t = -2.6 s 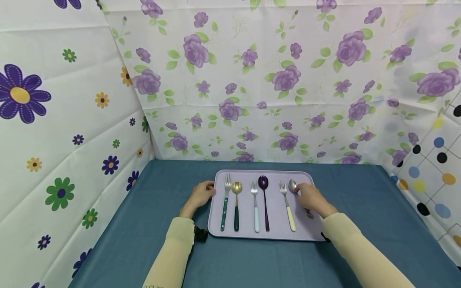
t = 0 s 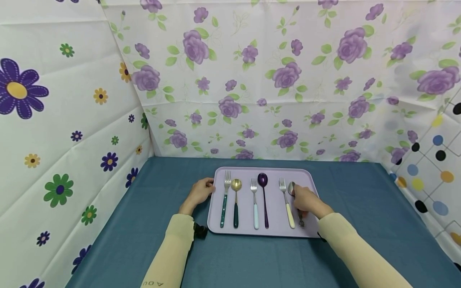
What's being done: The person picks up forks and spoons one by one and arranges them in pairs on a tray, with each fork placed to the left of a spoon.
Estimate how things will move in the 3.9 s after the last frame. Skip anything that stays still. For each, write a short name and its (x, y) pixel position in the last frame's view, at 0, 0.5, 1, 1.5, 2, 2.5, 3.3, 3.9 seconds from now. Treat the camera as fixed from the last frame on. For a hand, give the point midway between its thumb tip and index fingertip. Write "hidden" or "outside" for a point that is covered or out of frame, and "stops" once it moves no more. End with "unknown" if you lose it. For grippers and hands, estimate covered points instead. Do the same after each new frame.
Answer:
left hand: (212, 182) (212, 182) (212, 180) (225, 175) (238, 173) (245, 167) (253, 154) (257, 151)
right hand: (290, 198) (290, 197) (284, 189) (281, 183) (274, 178) (270, 173) (271, 157) unknown

